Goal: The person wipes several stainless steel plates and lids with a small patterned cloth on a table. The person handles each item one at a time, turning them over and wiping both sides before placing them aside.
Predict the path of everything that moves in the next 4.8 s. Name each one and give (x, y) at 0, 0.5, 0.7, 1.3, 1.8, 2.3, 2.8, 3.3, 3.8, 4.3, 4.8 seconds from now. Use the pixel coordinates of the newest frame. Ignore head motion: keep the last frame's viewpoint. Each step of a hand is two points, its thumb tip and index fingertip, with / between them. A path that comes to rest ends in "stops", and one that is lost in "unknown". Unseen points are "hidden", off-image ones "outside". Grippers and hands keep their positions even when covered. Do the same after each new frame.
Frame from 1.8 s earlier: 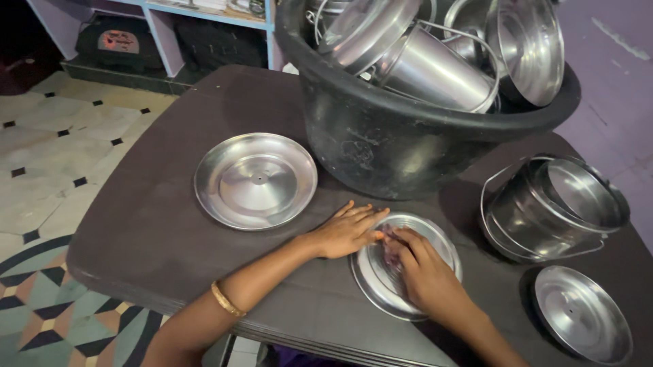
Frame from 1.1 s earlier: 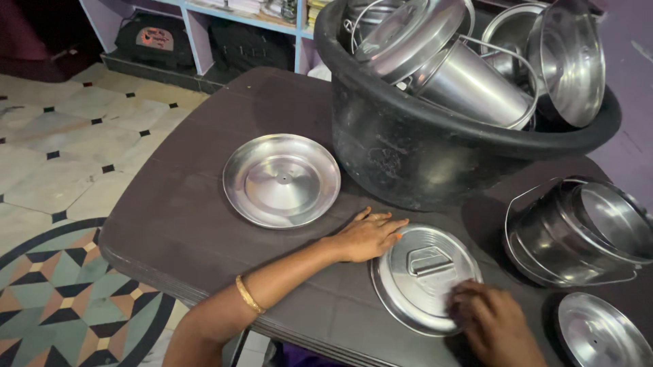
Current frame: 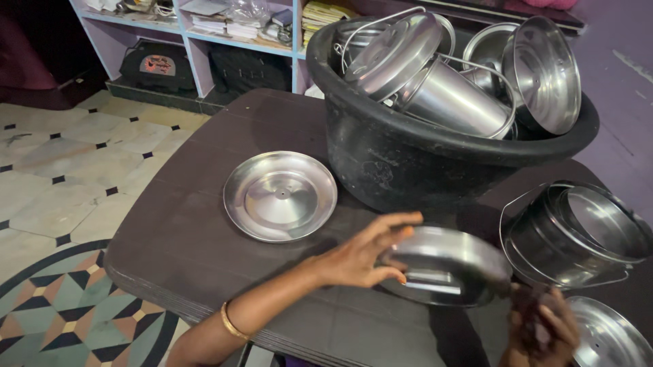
flat steel lid with handle: (445, 266) (428, 282) (428, 285) (427, 294) (426, 297) (421, 299) (418, 298) (413, 294) (410, 293) (411, 290) (407, 298)
small purple patterned cloth: (533, 320) (458, 321) (434, 326) (416, 354) (408, 340) (408, 318) (377, 289) (397, 246) (435, 299) (366, 271) (421, 311)
left hand: (402, 281)/(412, 229) (386, 281)/(411, 274) (381, 282)/(404, 275) (395, 361)/(421, 340) outside/(433, 365) (383, 253)/(391, 226) (387, 237)/(378, 256) (381, 243)/(379, 251) (389, 239)/(378, 250) (384, 229)/(383, 245) (382, 245)/(383, 244)
right hand: (513, 305)/(546, 301) (435, 329)/(446, 309) (413, 343)/(431, 329) (399, 346)/(416, 342) (394, 352)/(411, 342) (415, 343)/(396, 320) (400, 302)/(378, 290) (412, 259)/(403, 244) (452, 305)/(446, 293) (375, 285)/(371, 271) (439, 318)/(425, 303)

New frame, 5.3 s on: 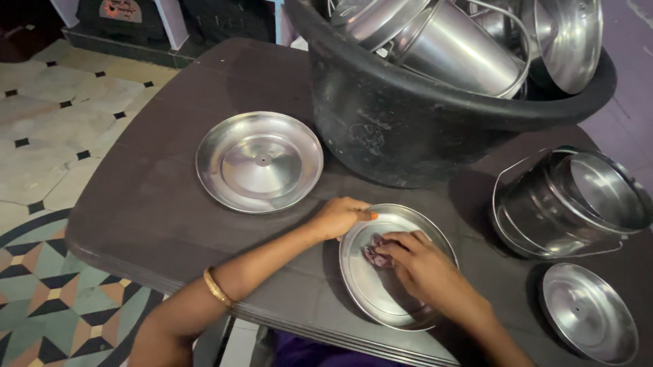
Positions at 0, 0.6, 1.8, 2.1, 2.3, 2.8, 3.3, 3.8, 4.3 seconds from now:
flat steel lid with handle: (399, 267) (401, 266) (403, 261) (403, 260) (403, 256) (402, 253) (404, 255) (405, 247) (401, 242)
small purple patterned cloth: (379, 252) (394, 248) (382, 259) (369, 244) (403, 226) (406, 283) (372, 223) (423, 224) (431, 266)
left hand: (374, 214)/(376, 213) (376, 214)/(379, 212) (378, 209)/(379, 209) (376, 203)/(379, 205) (377, 208)/(374, 213) (377, 202)/(371, 207) (378, 191)/(367, 214) (376, 201)/(371, 206) (374, 195)/(376, 185)
right hand: (397, 265)/(380, 247) (409, 269)/(388, 261) (391, 285)/(369, 258) (383, 258)/(366, 238) (410, 232)/(406, 215) (409, 303)/(392, 279) (373, 227)/(375, 207) (426, 222)/(430, 211) (439, 271)/(440, 253)

